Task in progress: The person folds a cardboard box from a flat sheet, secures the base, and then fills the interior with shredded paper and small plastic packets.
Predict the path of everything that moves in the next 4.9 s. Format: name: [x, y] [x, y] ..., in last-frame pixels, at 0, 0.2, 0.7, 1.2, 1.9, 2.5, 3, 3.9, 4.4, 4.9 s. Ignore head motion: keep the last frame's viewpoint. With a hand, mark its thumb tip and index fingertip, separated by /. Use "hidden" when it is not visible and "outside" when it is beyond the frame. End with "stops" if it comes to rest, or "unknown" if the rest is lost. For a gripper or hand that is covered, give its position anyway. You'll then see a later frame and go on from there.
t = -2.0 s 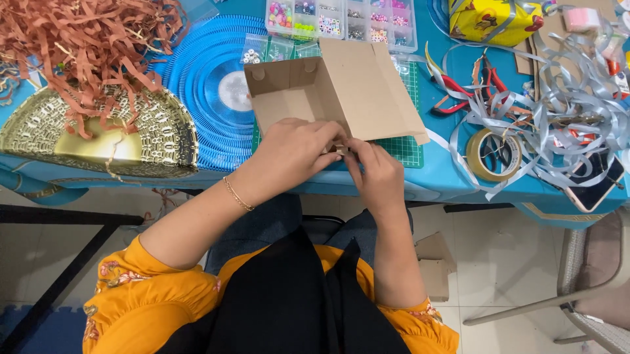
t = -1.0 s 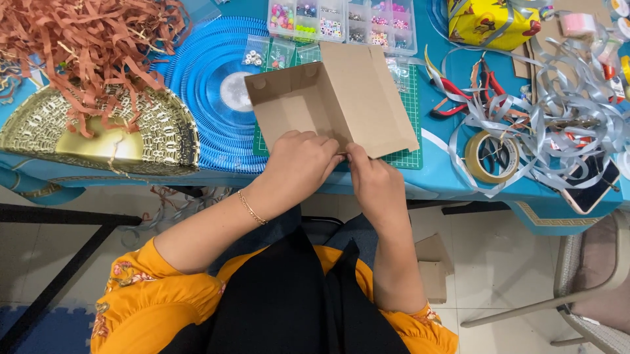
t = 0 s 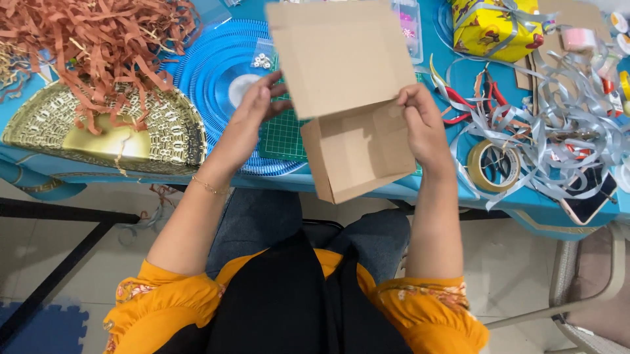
brown cardboard box with lid: [349, 108] [341, 112] [338, 100] [348, 113] [355, 113] [362, 116] [365, 116] [371, 113] [359, 133] [336, 185]
left hand: [265, 89]/[282, 74] [278, 107]/[284, 90] [317, 137]/[294, 109] [296, 174]/[288, 142] [306, 162]/[305, 162] [313, 166]/[309, 168] [310, 162]/[311, 166] [318, 180]/[318, 170] [257, 96]/[245, 58] [324, 272]/[323, 249]
right hand: [414, 110]/[406, 101] [400, 96]/[381, 92] [321, 138]/[329, 106] [328, 167]/[313, 158] [318, 167]/[311, 172] [318, 170]/[313, 174] [319, 171]/[315, 175] [330, 174]/[328, 162] [368, 201]/[367, 199] [460, 182]/[418, 179]

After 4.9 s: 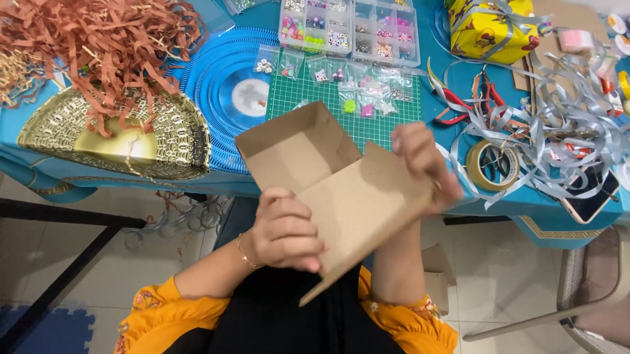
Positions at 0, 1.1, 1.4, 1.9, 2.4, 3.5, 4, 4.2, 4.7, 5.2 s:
brown cardboard box with lid: [333, 187] [303, 125] [304, 118] [298, 109] [298, 108] [282, 117] [305, 114] [319, 125] [299, 130] [273, 94]
left hand: [322, 272]/[322, 249] [351, 201]/[344, 202] [355, 181]/[356, 177] [349, 168]/[354, 165] [346, 169]/[347, 172] [342, 181]/[340, 176] [255, 96]/[244, 51] [234, 65]/[248, 48] [243, 84]/[263, 75] [208, 51]/[233, 41]
right hand: [453, 182]/[413, 180] [375, 183]/[375, 182] [373, 179]/[366, 173] [357, 176]/[351, 179] [352, 170]/[349, 175] [353, 179]/[350, 174] [387, 136]/[390, 134] [401, 88]/[399, 82] [298, 103]/[335, 45] [319, 146]/[333, 107]

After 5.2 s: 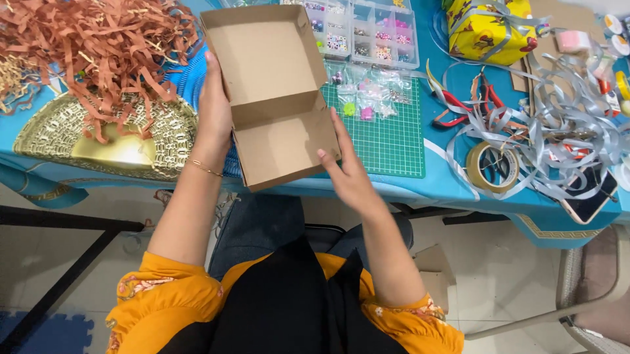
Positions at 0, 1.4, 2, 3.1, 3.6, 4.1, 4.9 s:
brown cardboard box with lid: [274, 98] [357, 90] stops
handful of orange and tan shredded paper: hidden hidden [70, 50] outside [351, 22] [495, 58] [327, 114]
large pile of orange shredded paper: [98, 51] [70, 33] [5, 0] [94, 33] [134, 47] [116, 49] [112, 47]
left hand: [209, 56]/[233, 45] [1, 39]/outside [34, 55]/outside [107, 20]/outside [105, 36]/[101, 12] [96, 53]/[72, 17] [95, 59]/[75, 25]
right hand: [320, 150]/[334, 110] [181, 58]/[149, 6] [84, 61]/[55, 33] outside unknown

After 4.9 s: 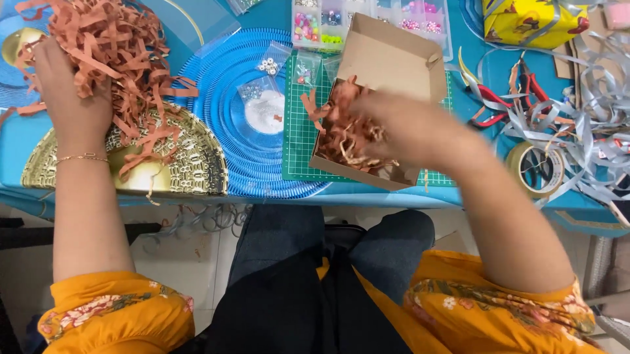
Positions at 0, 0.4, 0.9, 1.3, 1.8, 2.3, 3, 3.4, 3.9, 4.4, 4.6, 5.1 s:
brown cardboard box with lid: [382, 98] [382, 98] [382, 98] [382, 98] [382, 98] [386, 101] [361, 111] [356, 112] stops
handful of orange and tan shredded paper: [352, 133] [375, 141] [375, 141] [373, 143] [372, 143] [371, 140] [352, 154] stops
small clear packet of white beads: hidden hidden hidden hidden hidden hidden [418, 108] [418, 108] [422, 115] [367, 145] [323, 158] [317, 161]
left hand: [93, 79]/[68, 45] [94, 74]/[40, 31] [278, 133]/[276, 89] [327, 114]/[338, 105] [342, 146]/[355, 131] [340, 129]/[350, 115] [335, 214]/[297, 99] [333, 214]/[306, 102] stops
right hand: [366, 147]/[352, 112] [425, 152]/[411, 119] [432, 195]/[419, 160] [419, 166]/[411, 167] [394, 137]/[365, 127] [370, 193]/[361, 181] [442, 101]/[434, 99] [417, 113]/[424, 91] [429, 126]/[437, 99] [380, 136]/[378, 127] [333, 151]/[330, 141] [435, 108]/[438, 96]

